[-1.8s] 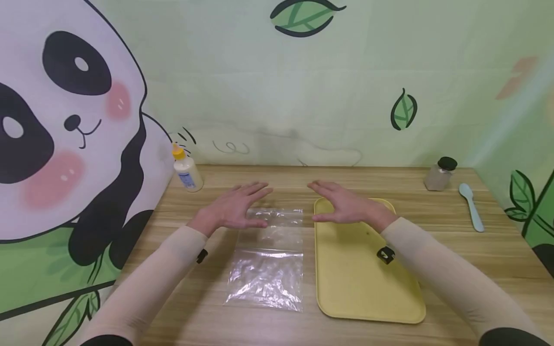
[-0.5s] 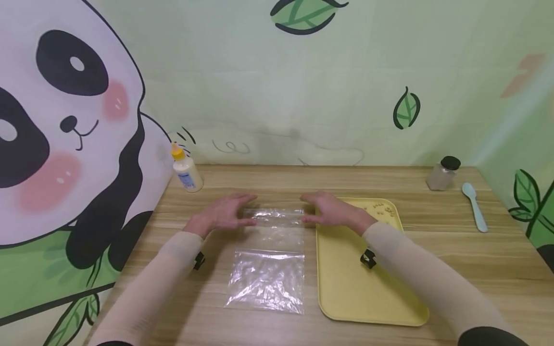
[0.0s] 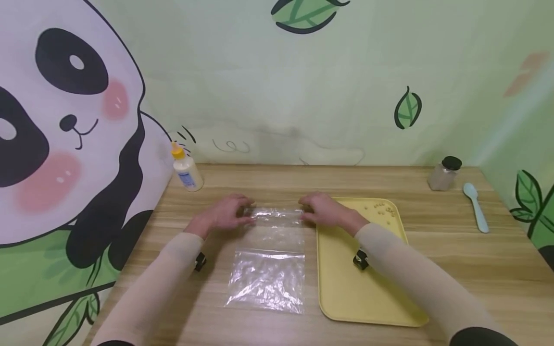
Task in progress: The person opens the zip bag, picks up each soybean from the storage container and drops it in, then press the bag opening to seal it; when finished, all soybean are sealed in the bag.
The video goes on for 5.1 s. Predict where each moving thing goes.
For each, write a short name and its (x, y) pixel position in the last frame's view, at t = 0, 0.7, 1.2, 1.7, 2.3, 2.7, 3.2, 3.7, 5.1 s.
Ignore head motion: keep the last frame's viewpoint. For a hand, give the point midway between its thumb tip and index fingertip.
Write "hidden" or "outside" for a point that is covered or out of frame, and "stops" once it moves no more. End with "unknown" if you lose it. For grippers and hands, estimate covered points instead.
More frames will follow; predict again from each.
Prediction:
clear plastic zip bag: (270, 259) (270, 259) (270, 258) (270, 258) (269, 258) (269, 258) (269, 258) (273, 257) (282, 254)
right hand: (294, 207) (294, 212) (296, 212) (293, 211) (294, 211) (294, 211) (293, 211) (293, 207) (305, 207)

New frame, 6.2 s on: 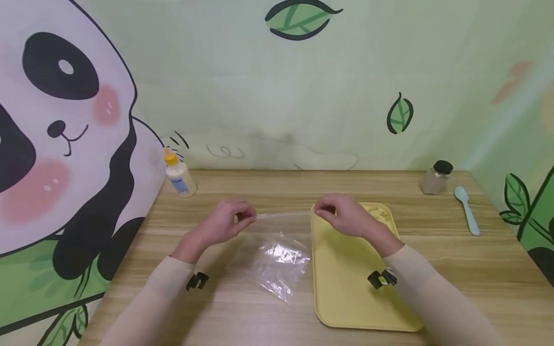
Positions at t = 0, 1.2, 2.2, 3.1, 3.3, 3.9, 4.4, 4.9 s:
clear plastic zip bag: (280, 251) (294, 243) (305, 242) (306, 237) (306, 238) (306, 238) stops
left hand: (255, 217) (262, 208) (269, 201) (274, 199) (274, 199) (275, 200) (276, 203) (277, 205)
right hand: (310, 211) (326, 202) (339, 197) (332, 190) (329, 189) (318, 191) (312, 198) (313, 202)

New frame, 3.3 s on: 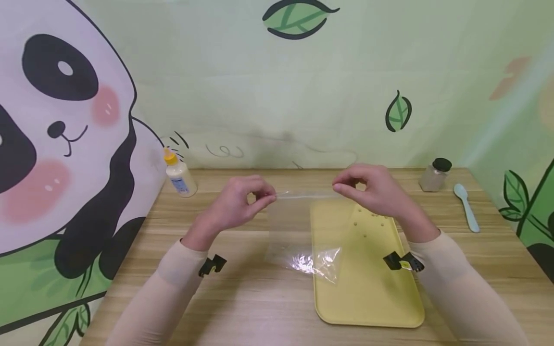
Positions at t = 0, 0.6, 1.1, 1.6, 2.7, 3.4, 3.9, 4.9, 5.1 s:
clear plastic zip bag: (306, 235) (305, 236) (304, 237) (301, 238) (306, 243) (310, 245) (306, 251) (301, 254) (302, 253)
left hand: (273, 197) (274, 198) (275, 201) (276, 204) (297, 207) (302, 208) (305, 228) (307, 235) (304, 229)
right hand: (328, 187) (317, 189) (311, 197) (312, 200) (304, 205) (306, 205) (311, 199) (304, 194) (304, 194)

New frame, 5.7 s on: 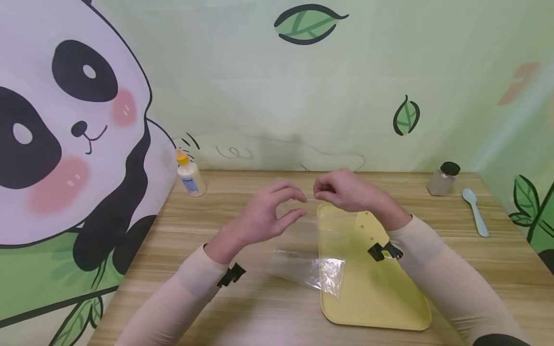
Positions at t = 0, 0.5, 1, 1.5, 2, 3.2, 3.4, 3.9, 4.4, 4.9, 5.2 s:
clear plastic zip bag: (311, 247) (310, 245) (310, 245) (310, 245) (309, 246) (304, 242) stops
left hand: (300, 204) (294, 198) (294, 202) (290, 206) (290, 208) (279, 207) (278, 207) (277, 209) (277, 212) stops
right hand: (310, 196) (310, 196) (311, 196) (311, 197) (313, 196) (330, 189) (336, 192) (342, 204) (347, 213) (352, 220) (352, 221)

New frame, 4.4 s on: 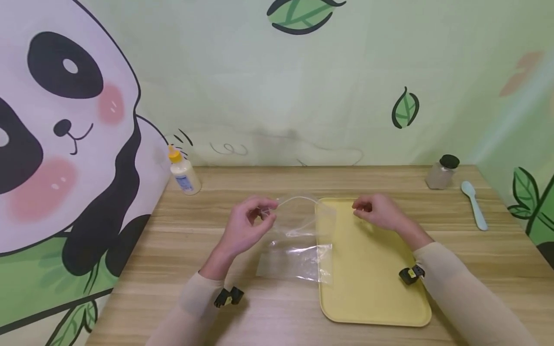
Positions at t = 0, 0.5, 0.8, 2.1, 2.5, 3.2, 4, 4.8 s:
small yellow soybean: (361, 222) (361, 222) (361, 222) (361, 221) (360, 216) (356, 196) (324, 191) (304, 204)
right hand: (345, 209) (350, 216) (350, 217) (352, 218) (351, 213) (347, 195) (319, 192) (300, 203)

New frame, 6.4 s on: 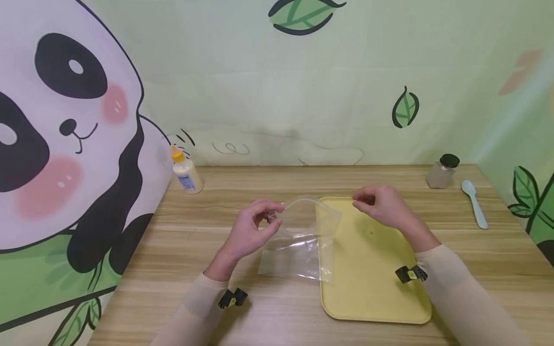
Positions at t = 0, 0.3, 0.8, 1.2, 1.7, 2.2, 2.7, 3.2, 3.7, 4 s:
small yellow soybean: (371, 233) (371, 233) (371, 233) (370, 232) (369, 231) (367, 222) (362, 205) (354, 194) (341, 185) (334, 183)
right hand: (345, 200) (351, 211) (358, 222) (360, 227) (360, 228) (357, 218) (354, 205) (347, 193) (334, 186) (328, 185)

